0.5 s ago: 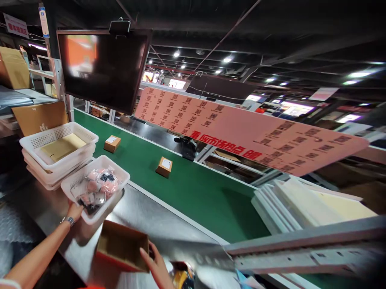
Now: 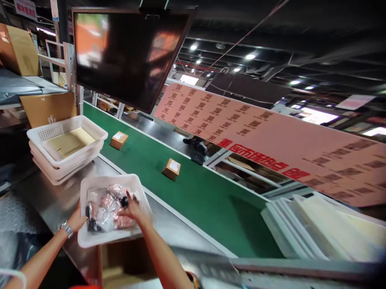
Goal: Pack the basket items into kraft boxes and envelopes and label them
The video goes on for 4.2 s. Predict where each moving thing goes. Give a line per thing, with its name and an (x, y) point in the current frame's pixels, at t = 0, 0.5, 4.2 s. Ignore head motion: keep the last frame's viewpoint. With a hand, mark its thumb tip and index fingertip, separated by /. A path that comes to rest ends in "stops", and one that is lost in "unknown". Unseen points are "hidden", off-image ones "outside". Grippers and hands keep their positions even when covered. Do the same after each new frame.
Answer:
white plastic basket with paper label: (109, 198) (116, 210) (115, 206)
bunch of small bagged items: (110, 209) (111, 210) (127, 253)
right hand: (117, 215)/(124, 192) (117, 219)/(113, 202) (140, 242)/(134, 233)

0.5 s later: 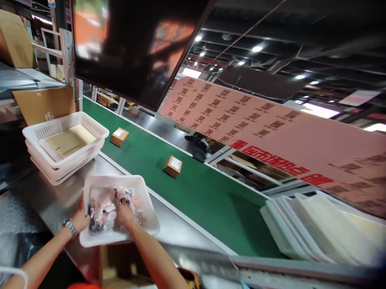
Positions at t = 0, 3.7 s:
bunch of small bagged items: (113, 210) (130, 257)
left hand: (87, 217)/(84, 196) (119, 225)/(125, 221)
right hand: (119, 219)/(114, 201) (143, 244)/(136, 234)

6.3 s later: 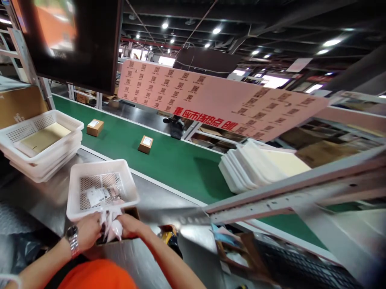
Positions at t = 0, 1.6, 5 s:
bunch of small bagged items: (112, 225) (121, 223) (126, 226)
left hand: (100, 235)/(103, 229) (114, 235)/(114, 237) (122, 234)/(130, 229)

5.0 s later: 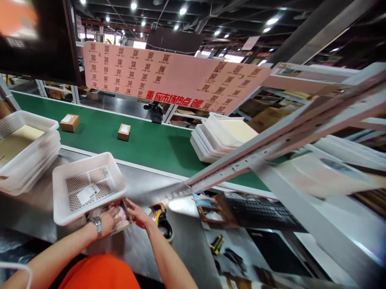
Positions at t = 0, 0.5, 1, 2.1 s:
open kraft box: (113, 218) (115, 231) (112, 231) (119, 226)
bunch of small bagged items: (118, 217) (112, 222) (106, 228) (114, 232)
left hand: (115, 225)/(123, 219) (115, 236)/(121, 236) (92, 235)/(90, 214) (112, 247)/(107, 214)

